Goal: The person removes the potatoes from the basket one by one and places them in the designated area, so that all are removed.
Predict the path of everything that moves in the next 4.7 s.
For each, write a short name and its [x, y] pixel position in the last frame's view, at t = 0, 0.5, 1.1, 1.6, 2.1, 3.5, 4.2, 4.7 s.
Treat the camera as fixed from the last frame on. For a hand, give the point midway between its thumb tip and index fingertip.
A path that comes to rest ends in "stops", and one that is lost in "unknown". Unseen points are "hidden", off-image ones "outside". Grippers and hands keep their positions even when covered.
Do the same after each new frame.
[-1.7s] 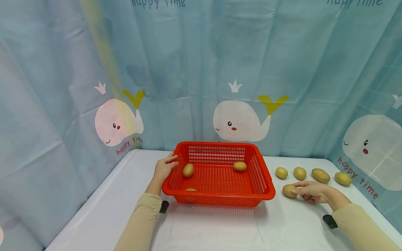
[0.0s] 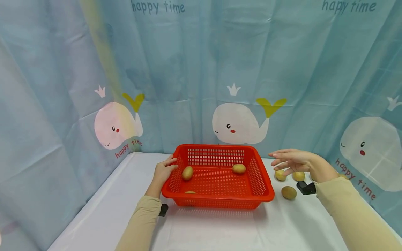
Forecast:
light yellow potato: [190, 193] [190, 193] [190, 193] [190, 193] [190, 193] [190, 194] [191, 191] [199, 180]
right hand: [269, 157] [253, 151] [233, 154] [212, 166] [198, 174] [184, 200] [187, 195] [194, 182]

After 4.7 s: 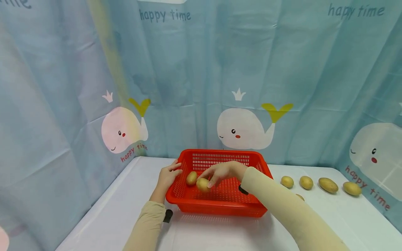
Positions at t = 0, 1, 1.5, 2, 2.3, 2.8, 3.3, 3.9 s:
light yellow potato: [203, 185] [243, 170] [252, 173] [263, 173] [268, 174] [277, 174] [291, 177] [309, 184]
right hand: [198, 187] [236, 171] [247, 174] [258, 174] [264, 174] [272, 174] [289, 176] [308, 182]

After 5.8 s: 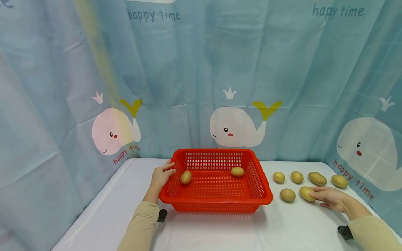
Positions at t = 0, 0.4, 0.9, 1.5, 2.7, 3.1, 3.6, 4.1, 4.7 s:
right hand: [307, 194] [308, 194] [310, 193] [313, 181] [266, 151] [249, 150] [239, 160] [235, 166] [231, 170]

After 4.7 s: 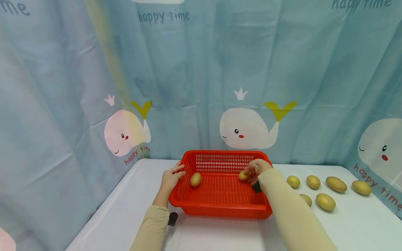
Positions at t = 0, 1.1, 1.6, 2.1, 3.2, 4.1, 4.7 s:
oblong yellow potato: [245, 176] [245, 170] [251, 164] [253, 163] [277, 168] [300, 172] [316, 173]
right hand: [241, 173] [244, 170] [248, 164] [251, 163] [274, 168] [298, 171] [312, 173]

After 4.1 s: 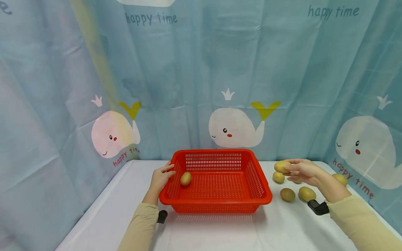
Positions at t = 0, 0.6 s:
oblong yellow potato: [283, 167] [297, 167]
right hand: [282, 167] [294, 167]

